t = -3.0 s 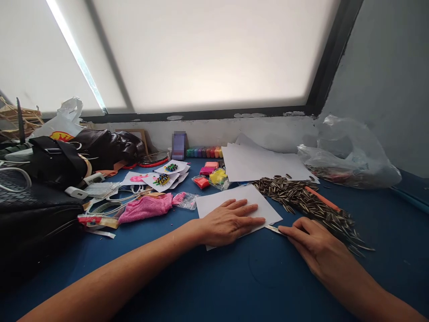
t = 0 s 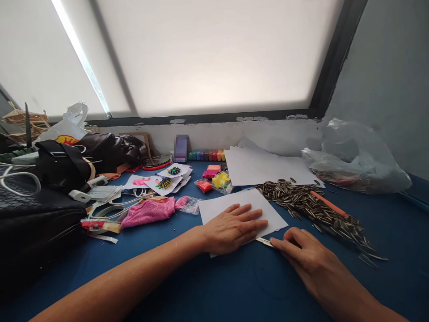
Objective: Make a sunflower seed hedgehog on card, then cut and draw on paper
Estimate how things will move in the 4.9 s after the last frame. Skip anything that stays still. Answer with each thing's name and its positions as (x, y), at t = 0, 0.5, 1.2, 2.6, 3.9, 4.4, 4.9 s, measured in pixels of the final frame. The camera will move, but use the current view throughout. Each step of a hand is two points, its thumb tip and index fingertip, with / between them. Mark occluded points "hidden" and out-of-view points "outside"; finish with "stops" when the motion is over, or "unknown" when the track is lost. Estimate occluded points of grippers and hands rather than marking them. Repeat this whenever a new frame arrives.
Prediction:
slim metal knife: (268, 243) (273, 236) (271, 237) (264, 243) (251, 246) (245, 246) (243, 251)
left hand: (257, 236)/(269, 225) (252, 220)/(265, 215) (246, 233)/(260, 227) (238, 237)/(255, 228) stops
right hand: (282, 247)/(267, 245) (283, 239)/(271, 237) (284, 243)/(270, 237) (281, 248)/(265, 244) (270, 250)/(253, 250) (265, 248)/(248, 253) (261, 251)/(246, 254)

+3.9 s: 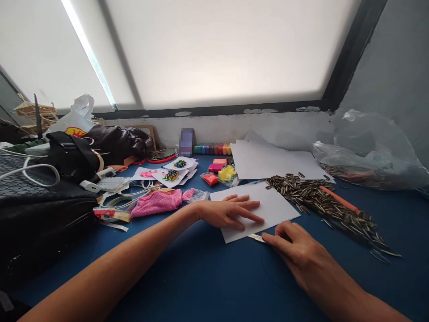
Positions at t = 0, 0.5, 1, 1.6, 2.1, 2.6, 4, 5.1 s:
slim metal knife: (259, 239) (255, 239) (257, 244) (252, 245) (258, 238) (257, 242) (252, 243) (248, 245)
left hand: (246, 230)/(264, 223) (246, 231)/(264, 223) (246, 230)/(263, 222) (244, 231)/(263, 220) (232, 230)/(248, 218) (230, 237)/(246, 218) (234, 234)/(238, 227) (231, 229)/(238, 228)
right hand: (280, 244)/(262, 243) (274, 242)/(257, 246) (270, 245)/(254, 247) (264, 247)/(250, 249) (269, 243)/(255, 240) (271, 247)/(256, 247) (267, 244)/(248, 246) (265, 245)/(248, 250)

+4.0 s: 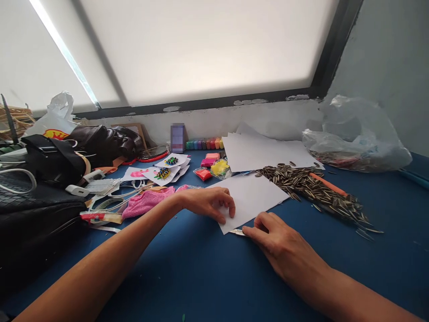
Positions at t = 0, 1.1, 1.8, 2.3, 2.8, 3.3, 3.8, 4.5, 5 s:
slim metal knife: (240, 233) (236, 235) (310, 224) (320, 212) stops
white paper sheet: (246, 201) (246, 201) (246, 202) (242, 204) (232, 209) (233, 200) (229, 192) (257, 163) (277, 167)
left hand: (227, 225)/(232, 219) (225, 221)/(232, 219) (226, 190)/(227, 190) (221, 187)/(216, 186) (223, 172)/(219, 176) (218, 179)/(216, 174) (212, 173)/(209, 175) (234, 143)/(240, 150) (241, 137)/(231, 118)
right hand: (259, 232)/(242, 236) (258, 234)/(243, 240) (314, 226)/(309, 230) (295, 212)/(286, 212) (271, 185)/(268, 175) (298, 224)/(292, 224) (290, 198)/(282, 207) (292, 169)/(298, 137) (300, 160)/(290, 172)

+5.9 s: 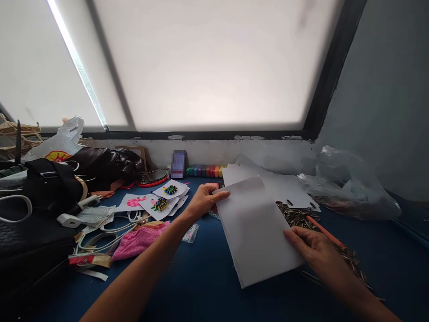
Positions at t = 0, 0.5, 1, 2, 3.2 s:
white paper sheet: (258, 233) (259, 233) (264, 228) (241, 275) (241, 273)
white paper sheet: hidden hidden hidden (227, 183) (275, 196)
left hand: (232, 192)/(223, 199) (226, 187)/(231, 195) (231, 211)/(238, 211) (209, 174)/(209, 179) (229, 233)/(235, 223)
right hand: (282, 227)/(276, 240) (277, 231)/(277, 241) (280, 228)/(281, 235) (262, 258)/(271, 272) (284, 214)/(286, 202)

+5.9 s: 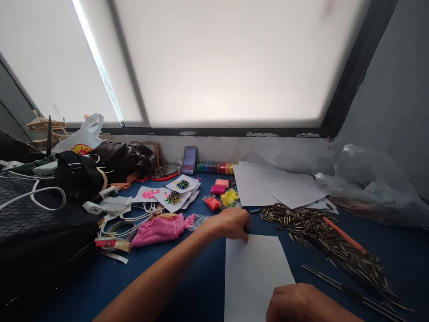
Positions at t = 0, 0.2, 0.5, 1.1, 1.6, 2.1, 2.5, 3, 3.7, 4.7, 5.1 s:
white paper sheet: (258, 282) (257, 277) (258, 271) (267, 255) (268, 238) (266, 252) (268, 257) (279, 241) (275, 242) (249, 250) (258, 238)
left hand: (246, 242)/(247, 234) (245, 241)/(246, 239) (244, 238)/(248, 236) (266, 222)/(263, 235) (256, 224)/(259, 223) (265, 230)/(263, 232) (264, 235)/(264, 237) (258, 236)/(257, 229) (256, 225)/(252, 223) (242, 228)/(235, 229) (252, 210)/(252, 212)

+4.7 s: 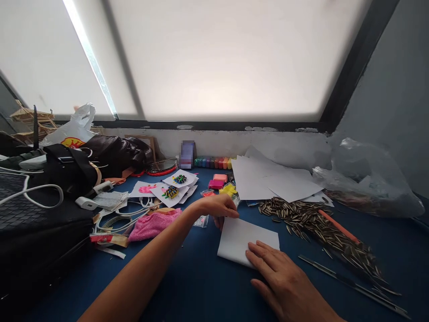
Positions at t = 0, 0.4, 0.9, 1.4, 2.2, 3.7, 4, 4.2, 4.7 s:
white paper sheet: (248, 242) (257, 231) (277, 234) (279, 241) (273, 239) (276, 248) (267, 281) (270, 281) (246, 230)
left hand: (241, 222)/(234, 222) (252, 203)/(251, 206) (268, 209)/(265, 212) (274, 214)/(271, 217) (271, 204)/(267, 215) (266, 213)/(268, 215) (278, 233)/(274, 230) (282, 231)/(275, 235) (253, 190)/(245, 196)
right hand: (252, 277)/(242, 254) (278, 249)/(264, 236) (288, 225)/(277, 219) (290, 222)/(281, 222) (292, 220)/(281, 227) (294, 222)/(290, 242) (275, 249)/(284, 270) (274, 248)/(281, 270) (272, 244)/(279, 265)

